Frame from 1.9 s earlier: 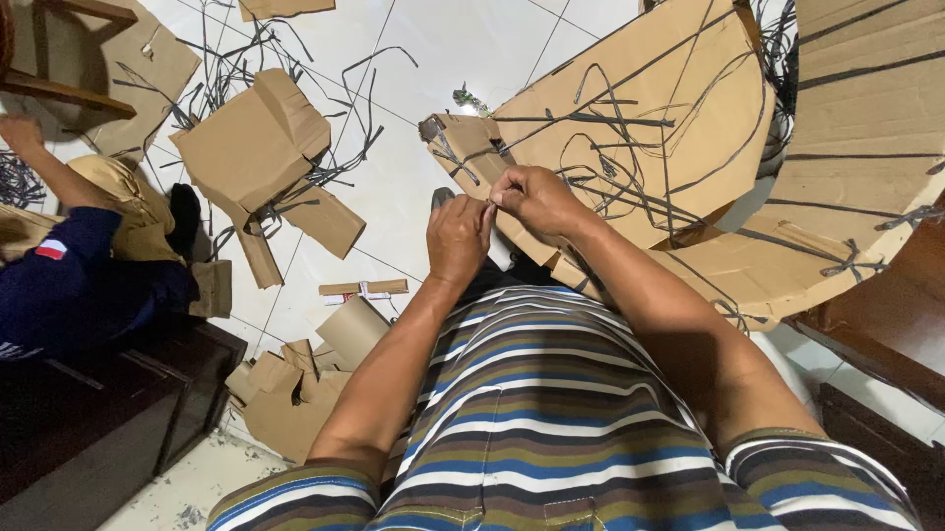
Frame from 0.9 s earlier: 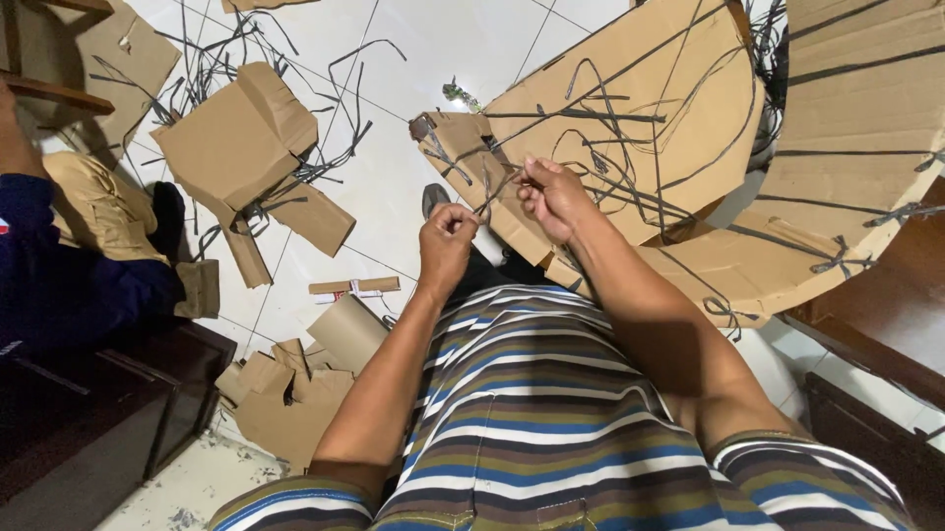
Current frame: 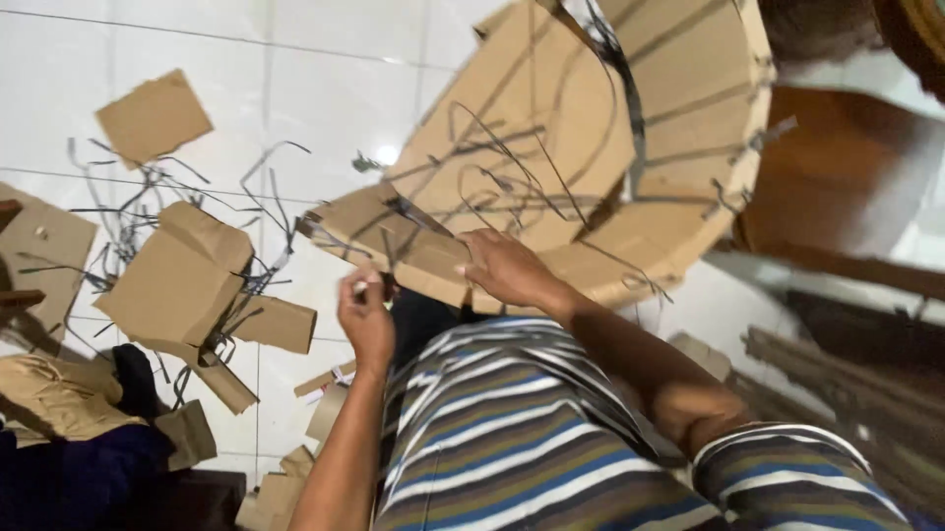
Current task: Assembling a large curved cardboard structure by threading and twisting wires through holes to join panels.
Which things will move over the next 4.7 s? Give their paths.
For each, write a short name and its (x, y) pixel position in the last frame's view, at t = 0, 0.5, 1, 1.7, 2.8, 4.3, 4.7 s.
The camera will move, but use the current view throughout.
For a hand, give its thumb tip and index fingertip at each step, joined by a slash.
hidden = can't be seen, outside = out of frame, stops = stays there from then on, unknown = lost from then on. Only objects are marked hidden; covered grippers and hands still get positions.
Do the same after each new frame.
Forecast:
black plastic tie string: hidden hidden hidden (619, 55) (583, 59) (555, 186) (587, 168)
left hand: (376, 275)/(372, 274) (449, 262)/(429, 273) (420, 263)/(399, 273) (519, 256)/(477, 275) (505, 246)/(473, 278) (468, 279)/(478, 296) (490, 324)/(490, 334)
right hand: (467, 274)/(461, 239) (504, 308)/(511, 273) (646, 265)/(647, 234) (632, 173)/(624, 159) (587, 85)/(577, 59) (637, 72)/(638, 94) outside

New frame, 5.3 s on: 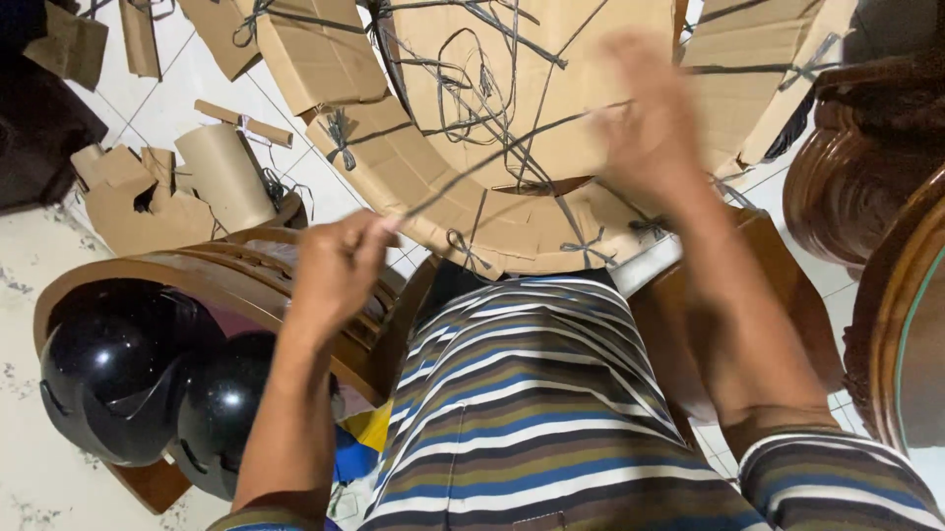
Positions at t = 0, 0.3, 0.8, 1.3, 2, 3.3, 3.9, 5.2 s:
black plastic tie string: (502, 150) (462, 219) (448, 207) (496, 91) (479, 77) (402, 164) (382, 174) (398, 165)
left hand: (388, 226)/(394, 243) (451, 234)/(445, 237) (408, 223)/(421, 249) (425, 191)/(434, 194) (341, 173)/(360, 168) (399, 172)/(422, 196) (394, 172)/(415, 193) (396, 164)/(396, 187)
right hand: (605, 121)/(604, 47) (485, 210)/(472, 206) (480, 190)/(471, 185) (488, 97)/(489, 101) (471, 109)/(476, 117) (379, 107)/(375, 105) (382, 161)/(391, 165) (421, 164)/(391, 125)

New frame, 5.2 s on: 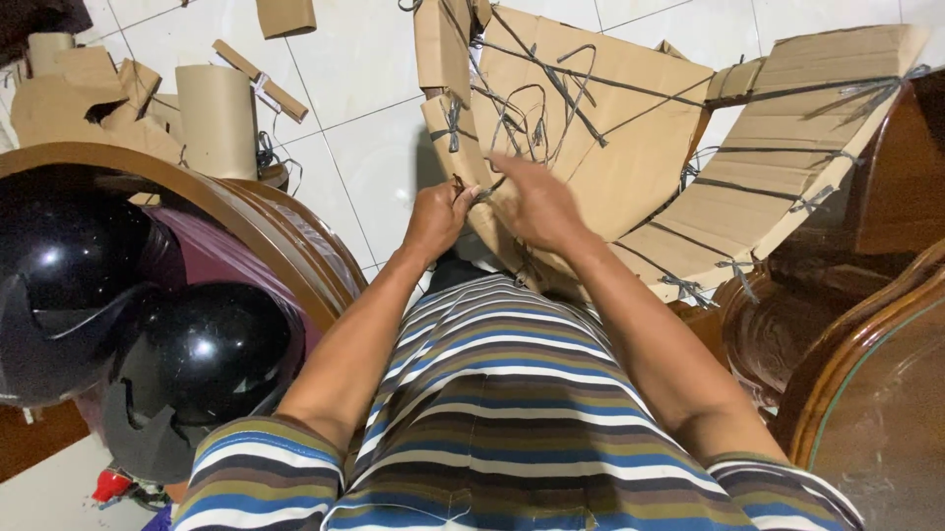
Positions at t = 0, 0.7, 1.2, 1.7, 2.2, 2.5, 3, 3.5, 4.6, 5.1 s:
black plastic tie string: (480, 193) (460, 194) (466, 208) (471, 211) (480, 198) (502, 204) (492, 203) (490, 203) (509, 194) (500, 192)
left hand: (478, 192)/(463, 212) (455, 176)/(462, 196) (444, 206)/(446, 195) (467, 221)/(461, 223) (449, 228)/(443, 238) (468, 197)/(472, 213) (447, 186)/(451, 197) (447, 196)/(447, 188) (488, 198)/(487, 196) (494, 199)/(495, 210)
right hand: (501, 201)/(491, 156) (467, 203)/(462, 201) (478, 216)/(485, 221) (475, 213)/(479, 217) (515, 185)/(519, 188) (530, 211)/(526, 221) (538, 174)/(527, 184) (551, 169)/(541, 178) (560, 168)/(550, 179) (522, 147)/(521, 139)

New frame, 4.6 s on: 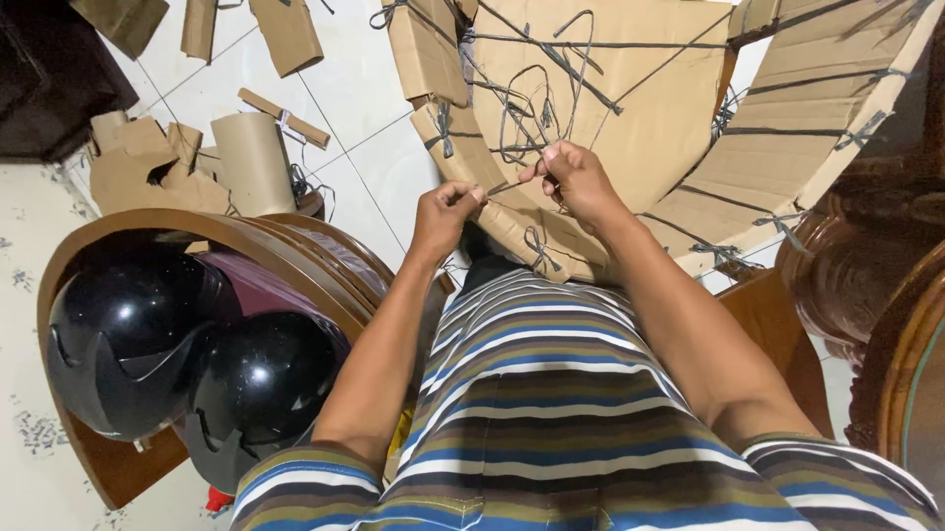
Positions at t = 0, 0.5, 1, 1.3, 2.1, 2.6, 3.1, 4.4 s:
black plastic tie string: (502, 187) (494, 186) (486, 194) (480, 194) (478, 185) (483, 205) (483, 208) (504, 202)
left hand: (481, 195)/(481, 193) (488, 194)/(492, 205) (481, 191)/(484, 195) (468, 186)/(467, 181) (476, 212)/(470, 179) (476, 212)/(480, 203) (480, 222)/(472, 226) (428, 205)/(429, 204)
right hand: (547, 150)/(539, 164) (497, 140)/(494, 132) (494, 196)/(482, 185) (482, 198)/(484, 203) (487, 202)/(492, 205) (492, 205)/(489, 210) (491, 193)/(498, 192) (543, 187)/(541, 191)

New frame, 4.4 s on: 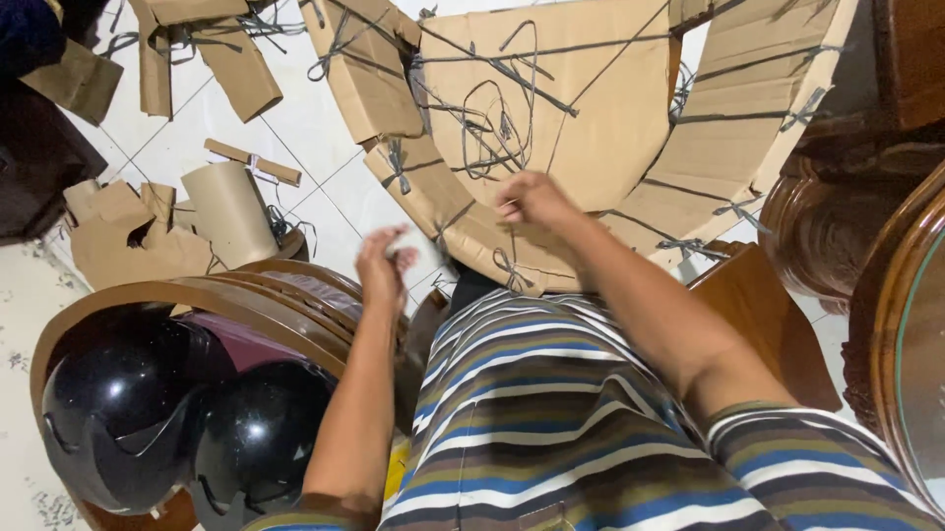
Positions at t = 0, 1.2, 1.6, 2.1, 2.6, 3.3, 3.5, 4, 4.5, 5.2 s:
long black plastic string: (520, 59) (525, 70) (543, 17) (668, 98) (745, 84) (829, 143) (888, 152) (697, 185) (597, 122) (743, 114)
tangle of loose black strings: (490, 133) (490, 133) (490, 133) (490, 133) (585, 176) (537, 126) (504, 99) (509, 59) stops
left hand: (388, 232)/(389, 230) (386, 135)/(337, 128) (390, 135)/(344, 124) (434, 148)/(370, 132) (614, 190)/(617, 160) (528, 103)/(525, 113) (502, 95)/(501, 62) (696, 167)/(711, 199) outside (582, 162)/(590, 147)
right hand: (501, 191)/(500, 195) (514, 123)/(520, 111) (585, 53)/(564, 45) (782, 149)/(749, 108) (890, 152)/(857, 109) outside outside (663, 245)/(650, 203) (784, 225)/(770, 232) (804, 183)/(789, 177)

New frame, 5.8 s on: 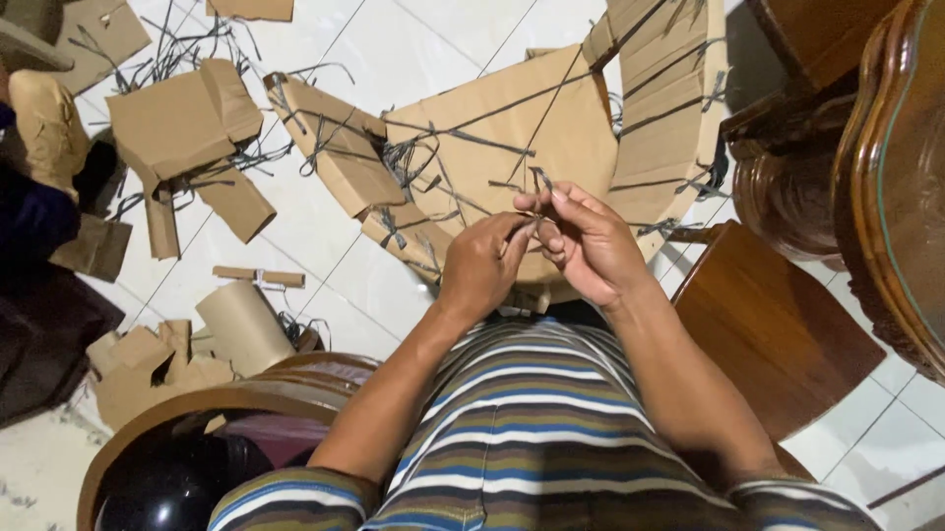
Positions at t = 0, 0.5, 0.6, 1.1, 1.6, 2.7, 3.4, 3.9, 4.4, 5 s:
long black plastic string: (534, 207) (509, 212) (507, 216) (343, 171) (347, 254) (456, 248) (477, 277) (521, 255) (570, 272) (531, 219)
left hand: (530, 230)/(531, 227) (488, 216)/(488, 226) (487, 220)/(486, 231) (66, 210)/(69, 193) (21, 247)/(68, 273) (389, 239)/(397, 258) (443, 288)/(443, 311) (398, 217)/(398, 231) (466, 209)/(456, 254) (400, 186)/(401, 187)
right hand: (558, 190)/(548, 195) (590, 167)/(601, 134) (538, 200)/(535, 157) (583, 175)/(586, 203) (651, 208)/(656, 176) (516, 224)/(508, 263) (516, 248)/(514, 278) (661, 275)/(653, 291) (714, 310)/(697, 329) (669, 310)/(676, 315)

